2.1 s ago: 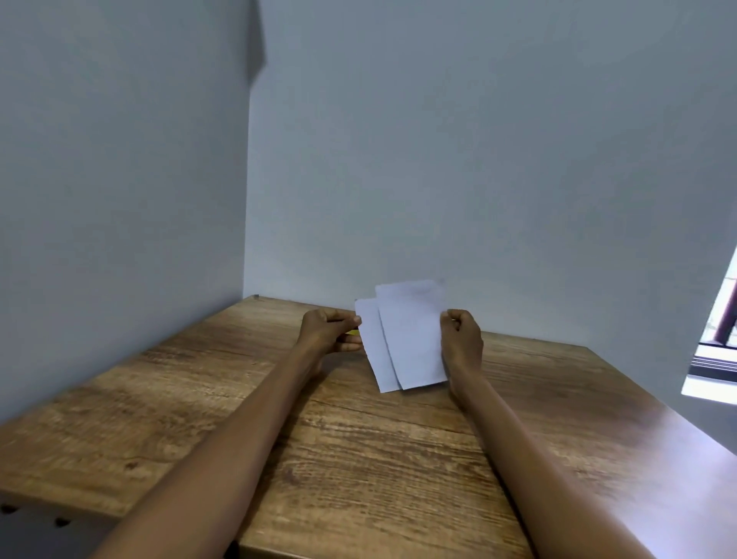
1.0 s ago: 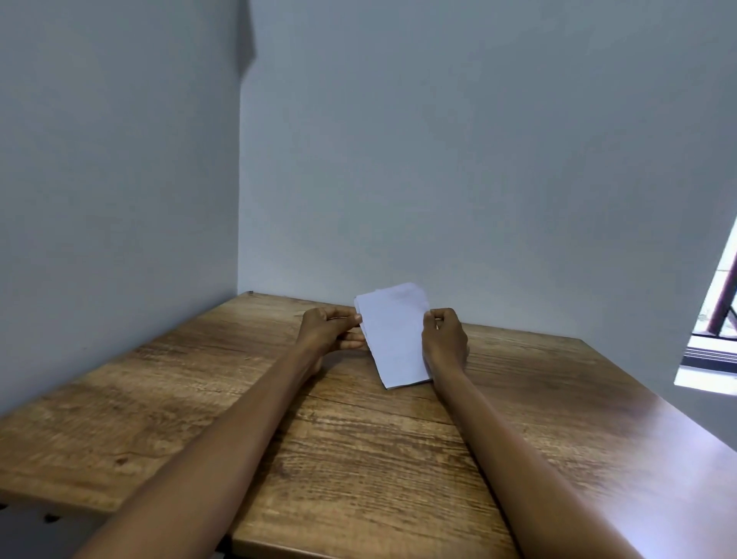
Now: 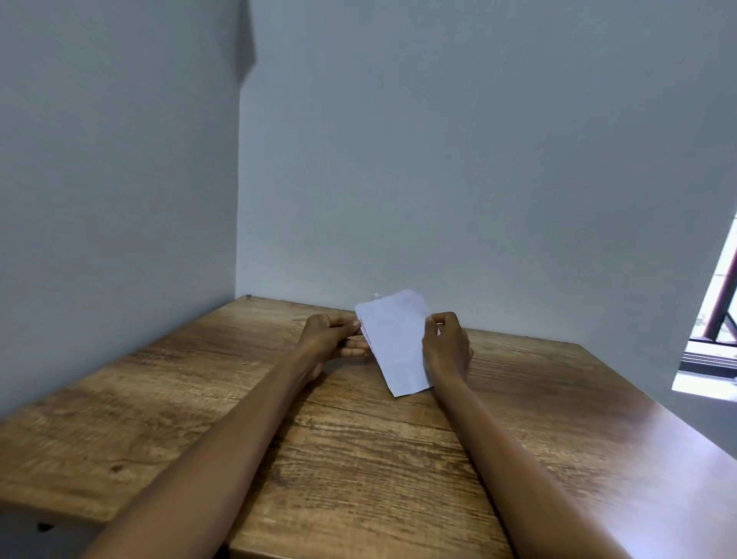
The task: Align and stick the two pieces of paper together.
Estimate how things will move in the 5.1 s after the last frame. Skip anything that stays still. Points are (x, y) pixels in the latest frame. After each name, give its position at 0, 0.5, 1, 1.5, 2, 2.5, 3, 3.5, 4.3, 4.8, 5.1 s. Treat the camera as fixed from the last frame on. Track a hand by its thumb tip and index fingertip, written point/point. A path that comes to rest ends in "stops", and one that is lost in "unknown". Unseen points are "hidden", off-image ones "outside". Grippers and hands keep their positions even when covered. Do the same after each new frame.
white paper sheet: (398, 342) (397, 343) (396, 343) (382, 329) (387, 318) (374, 292) (377, 302) (362, 295) (394, 327) (375, 303) (387, 316)
left hand: (360, 325)/(366, 326) (361, 326)/(366, 327) (367, 330)/(369, 329) (346, 313)/(348, 308) (369, 321)/(363, 315) (367, 324)/(368, 321) (366, 331)/(368, 327) (366, 320)/(361, 315) (379, 352)/(377, 349) (368, 328)/(363, 326) (381, 343)/(375, 339)
right hand: (435, 318)/(431, 321) (435, 318)/(431, 321) (434, 319)/(431, 321) (408, 322)/(401, 334) (413, 320)/(407, 333) (369, 336)/(371, 332) (410, 325)/(410, 333) (394, 317)/(402, 299) (432, 298)/(419, 301) (379, 343)/(394, 316) (388, 329)/(387, 330)

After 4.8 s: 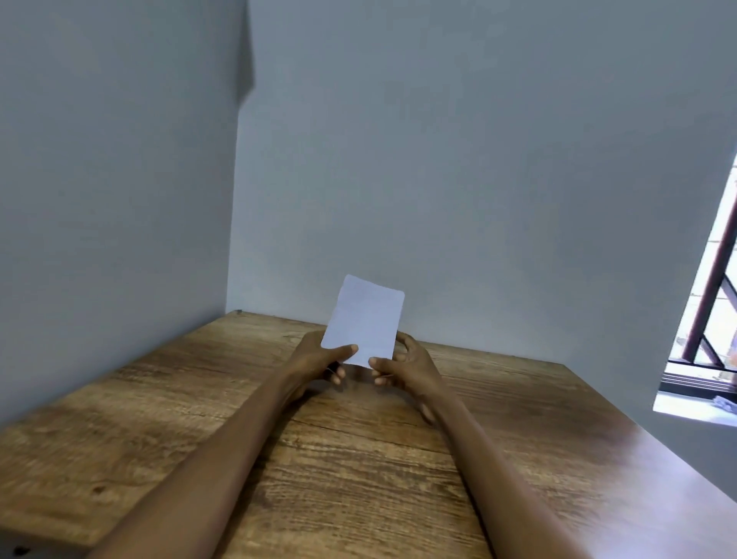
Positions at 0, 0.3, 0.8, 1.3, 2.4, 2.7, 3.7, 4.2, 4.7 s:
white paper sheet: (365, 322) (377, 335) (396, 347) (369, 336) (399, 354) (395, 350) (368, 390) (367, 398) (370, 364)
left hand: (357, 347)/(353, 345) (370, 362)/(364, 358) (365, 359)/(362, 363) (345, 331)/(341, 339) (368, 354)/(362, 364) (347, 311)/(354, 354) (385, 348)/(375, 360) (378, 366)/(375, 363) (367, 342)/(361, 338)
right hand: (368, 363)/(383, 335) (377, 348)/(376, 349) (422, 332)/(420, 340) (403, 350)/(401, 355) (450, 336)/(439, 357) (450, 329)/(442, 356) (385, 336)/(385, 349) (385, 343)/(387, 359) (392, 340)/(389, 346)

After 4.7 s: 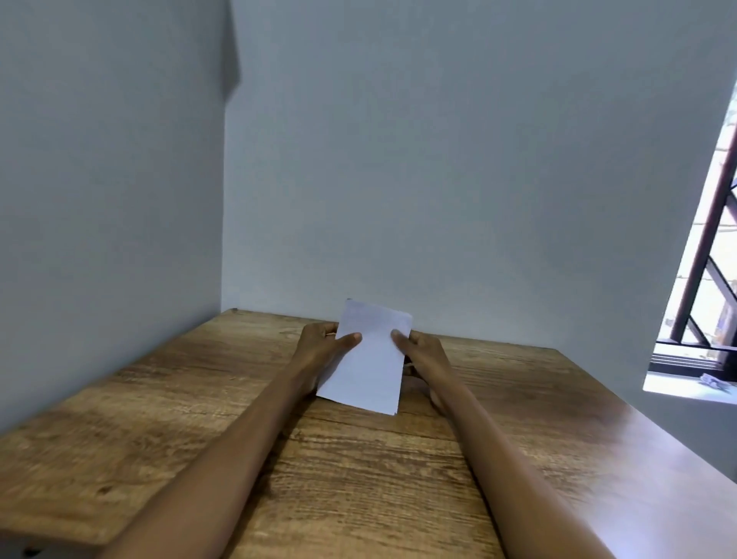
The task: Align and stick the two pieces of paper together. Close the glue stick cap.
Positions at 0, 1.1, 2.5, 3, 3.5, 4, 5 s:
white paper sheet: (367, 357) (390, 313) (443, 358) stops
blue glue stick: (362, 320) (362, 320) (362, 320) (353, 325) (336, 338) (345, 307) (347, 298)
left hand: (364, 335)/(357, 332) (366, 336)/(367, 334) (341, 325)/(353, 320) (342, 331)/(352, 322) (327, 333)/(334, 318) (352, 310)/(352, 312) (350, 303)/(362, 299)
right hand: (388, 333)/(385, 339) (419, 327)/(412, 344) (380, 343)/(395, 325) (363, 332)/(366, 339) (341, 333)/(359, 331) (355, 311)/(352, 310) (351, 318)/(331, 327)

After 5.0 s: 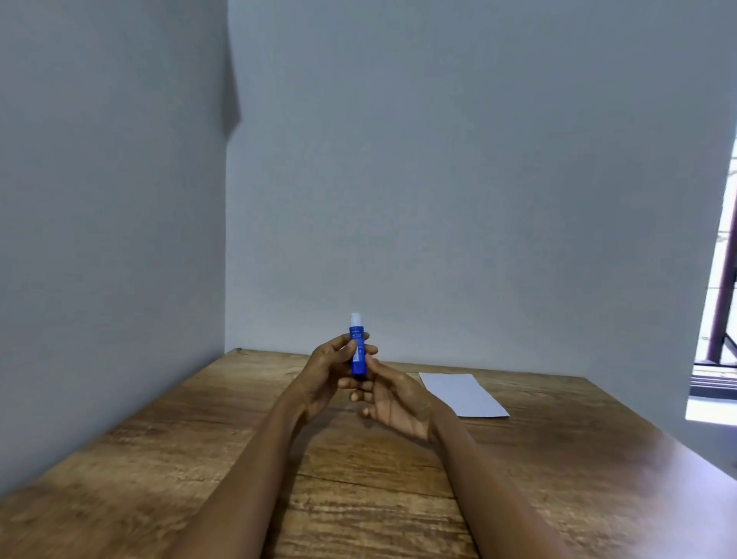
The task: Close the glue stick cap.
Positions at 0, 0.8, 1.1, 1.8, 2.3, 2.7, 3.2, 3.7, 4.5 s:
left hand: (359, 341)/(372, 335) (362, 352)/(363, 343) (353, 344)/(357, 342) (360, 347)/(359, 337) (364, 357)/(363, 339) (364, 353)/(366, 338) (362, 355)/(365, 343) (369, 362)/(372, 349) (371, 359)/(372, 342)
right hand: (362, 358)/(340, 368) (347, 366)/(358, 374) (351, 363)/(339, 368) (349, 360)/(361, 353) (354, 364)/(365, 357) (358, 369)/(351, 357) (357, 370)/(357, 362) (353, 371)/(357, 359) (356, 364)/(374, 365)

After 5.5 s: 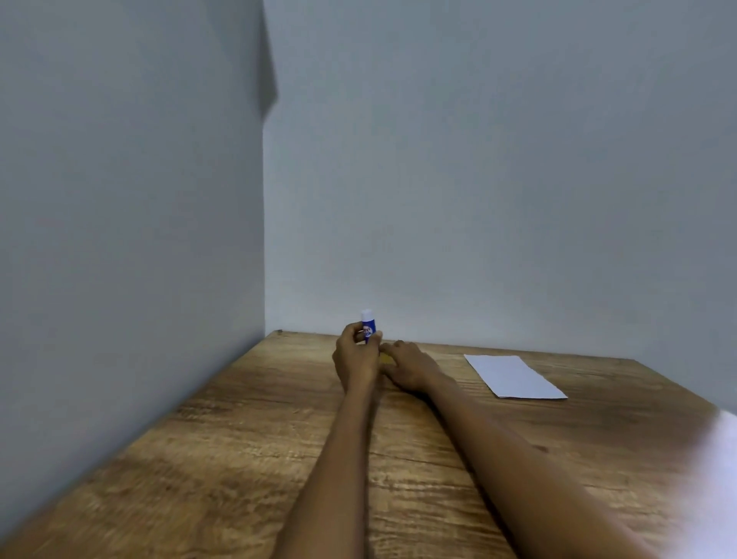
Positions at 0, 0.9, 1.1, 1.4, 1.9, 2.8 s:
blue glue stick: (368, 330) (425, 360) (418, 361) (418, 363) (416, 358) (430, 360)
yellow glue stick cap: hidden (439, 339) (427, 336) (425, 339) (422, 334) (430, 339)
left hand: (375, 332)/(366, 326) (433, 361)/(432, 351) (424, 358)/(428, 352) (422, 359)/(426, 350) (420, 354)/(424, 346) (423, 337)/(434, 345)
right hand: (384, 364)/(376, 349) (440, 324)/(441, 335) (433, 335)/(423, 328) (404, 396)/(415, 324) (405, 385)/(416, 330) (423, 375)/(427, 357)

